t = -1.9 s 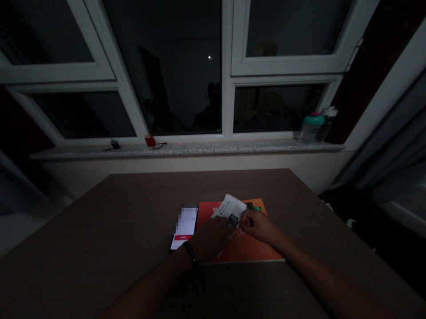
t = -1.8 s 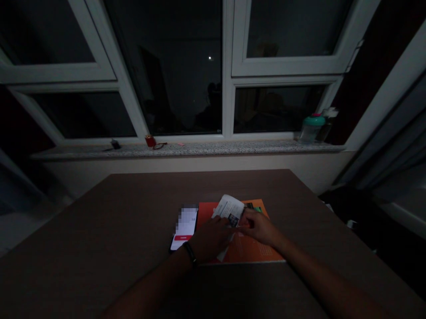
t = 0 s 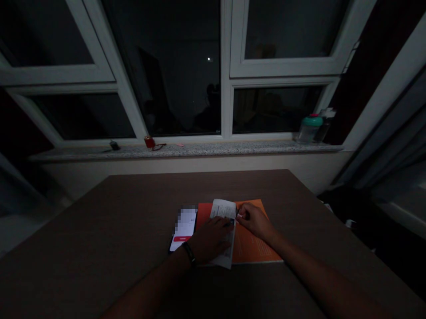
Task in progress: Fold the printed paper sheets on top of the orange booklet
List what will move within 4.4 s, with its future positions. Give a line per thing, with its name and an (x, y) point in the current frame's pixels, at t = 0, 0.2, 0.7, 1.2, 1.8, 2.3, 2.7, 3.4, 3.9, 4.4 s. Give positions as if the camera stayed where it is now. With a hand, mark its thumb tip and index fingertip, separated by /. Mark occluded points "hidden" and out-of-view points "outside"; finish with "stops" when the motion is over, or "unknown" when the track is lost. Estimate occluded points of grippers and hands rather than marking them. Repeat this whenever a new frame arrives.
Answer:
printed white paper sheet: (221, 232) (219, 236) (219, 239) (218, 239) (219, 241) (217, 242) (218, 241) (228, 241) (224, 241) (222, 241)
small pink tool: (239, 218) (237, 225) (240, 219) (240, 219) (240, 214) (241, 214) (242, 214) (241, 215) (238, 225) (238, 226)
left hand: (229, 246)/(236, 229) (229, 246)/(234, 236) (230, 245)/(232, 241) (230, 247)/(234, 239) (231, 248)/(236, 238) (232, 250)/(235, 241) (232, 249)/(235, 241) (228, 245)/(236, 229) (228, 249)/(237, 229) (228, 247)/(239, 231)
right hand: (239, 218)/(242, 218) (238, 227)/(241, 225) (240, 220)/(244, 220) (242, 220)/(244, 221) (243, 214)/(243, 217) (242, 226)/(242, 229) (245, 214)/(244, 218) (244, 216)/(244, 216) (238, 227)/(241, 228) (240, 228)/(241, 230)

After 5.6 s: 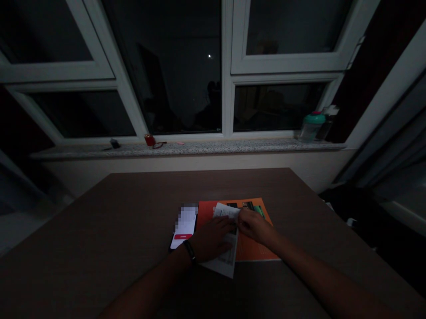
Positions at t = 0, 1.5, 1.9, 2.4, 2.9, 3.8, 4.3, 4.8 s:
left hand: (231, 247)/(238, 230) (232, 246)/(236, 235) (232, 246)/(239, 229) (232, 244)/(237, 231) (231, 243)/(234, 234) (230, 240)/(235, 228) (231, 239)/(235, 224) (228, 243)/(234, 220)
right hand: (241, 224)/(242, 228) (241, 227)/(241, 229) (241, 233)/(241, 234) (242, 223)/(243, 225) (243, 219)/(243, 223) (240, 234)/(237, 233) (241, 229)/(237, 229) (241, 225)/(238, 225)

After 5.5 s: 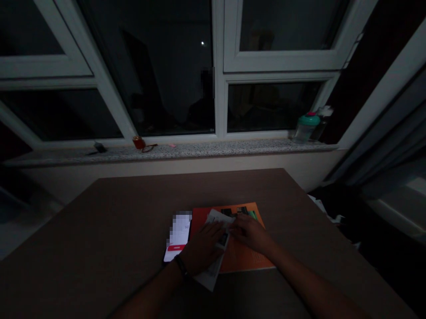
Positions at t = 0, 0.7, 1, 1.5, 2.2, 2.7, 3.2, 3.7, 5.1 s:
printed white paper sheet: (214, 246) (214, 247) (216, 245) (214, 246) (215, 245) (215, 247) (212, 251) (213, 251) (228, 238)
left hand: (223, 251)/(228, 230) (224, 250)/(229, 230) (225, 251)/(229, 231) (226, 251)/(231, 232) (226, 252)/(230, 232) (227, 252)/(230, 233) (227, 251)/(229, 238) (226, 249)/(230, 236) (217, 238)/(214, 217)
right hand: (234, 233)/(232, 231) (235, 234)/(237, 237) (235, 236)/(237, 238) (234, 235)/(233, 238) (236, 230)/(236, 232) (236, 226)/(238, 228) (238, 225)/(237, 229) (240, 220)/(239, 223) (239, 233)/(235, 227)

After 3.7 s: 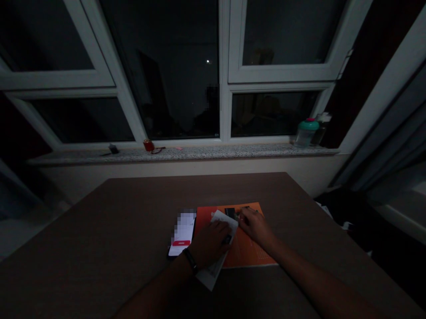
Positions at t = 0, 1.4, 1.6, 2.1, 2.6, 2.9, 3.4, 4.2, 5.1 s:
printed white paper sheet: (216, 247) (231, 235) (231, 235) (232, 236) (234, 237) (237, 240) (229, 235) (226, 232) (232, 229)
small pink tool: (238, 217) (237, 225) (236, 225) (235, 223) (233, 218) (238, 217) (245, 216) (254, 214) (255, 212)
left hand: (230, 246)/(233, 232) (220, 235)/(218, 214) (219, 236)/(219, 216) (227, 248)/(232, 224) (228, 249)/(238, 231) (230, 246)/(231, 219) (225, 234)/(228, 224) (223, 237)/(226, 227) (226, 245)/(230, 227)
right hand: (243, 219)/(242, 221) (242, 230)/(238, 224) (242, 231)/(237, 225) (242, 228)/(237, 221) (239, 223)/(237, 216) (241, 217)/(241, 215) (248, 213)/(247, 214) (252, 215)/(251, 215) (254, 216)/(252, 212)

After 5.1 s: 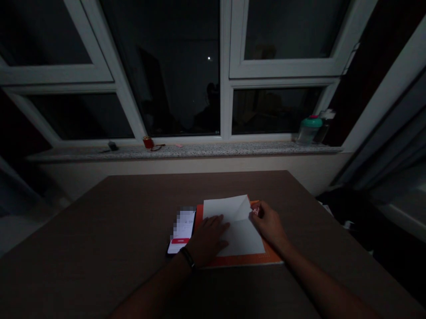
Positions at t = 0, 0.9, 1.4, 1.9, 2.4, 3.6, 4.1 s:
small pink tool: (256, 211) (255, 210) (246, 216) (240, 222) (241, 220) (235, 222) (233, 223)
left hand: (226, 243)/(230, 226) (233, 255)/(237, 231) (227, 244)/(233, 223) (218, 239)/(234, 222) (225, 239)/(231, 224) (219, 236)/(222, 221) (220, 237)/(222, 221)
right hand: (254, 214)/(253, 211) (250, 211)/(253, 207) (244, 213)/(245, 212) (240, 218)/(240, 218) (243, 223)/(240, 217) (239, 231)/(233, 219) (238, 232)/(233, 219)

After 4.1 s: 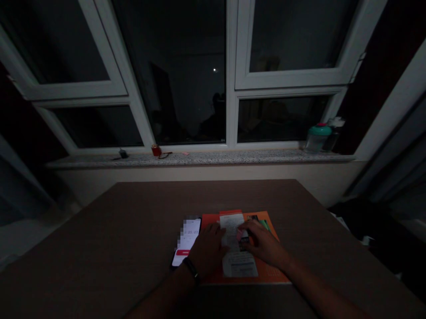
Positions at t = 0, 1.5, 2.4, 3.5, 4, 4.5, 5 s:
small pink tool: (240, 234) (258, 229) (258, 229) (255, 231) (251, 233) (248, 232) (247, 236)
left hand: (226, 249)/(228, 232) (230, 252)/(237, 238) (231, 252)/(237, 239) (236, 254)/(239, 241) (238, 252)/(241, 243) (235, 255)/(239, 240) (233, 253)/(233, 236)
right hand: (246, 245)/(239, 230) (253, 229)/(256, 232) (250, 230)/(254, 233) (249, 234)/(253, 232) (247, 235)/(250, 232) (248, 235)/(245, 231) (246, 237)/(242, 236)

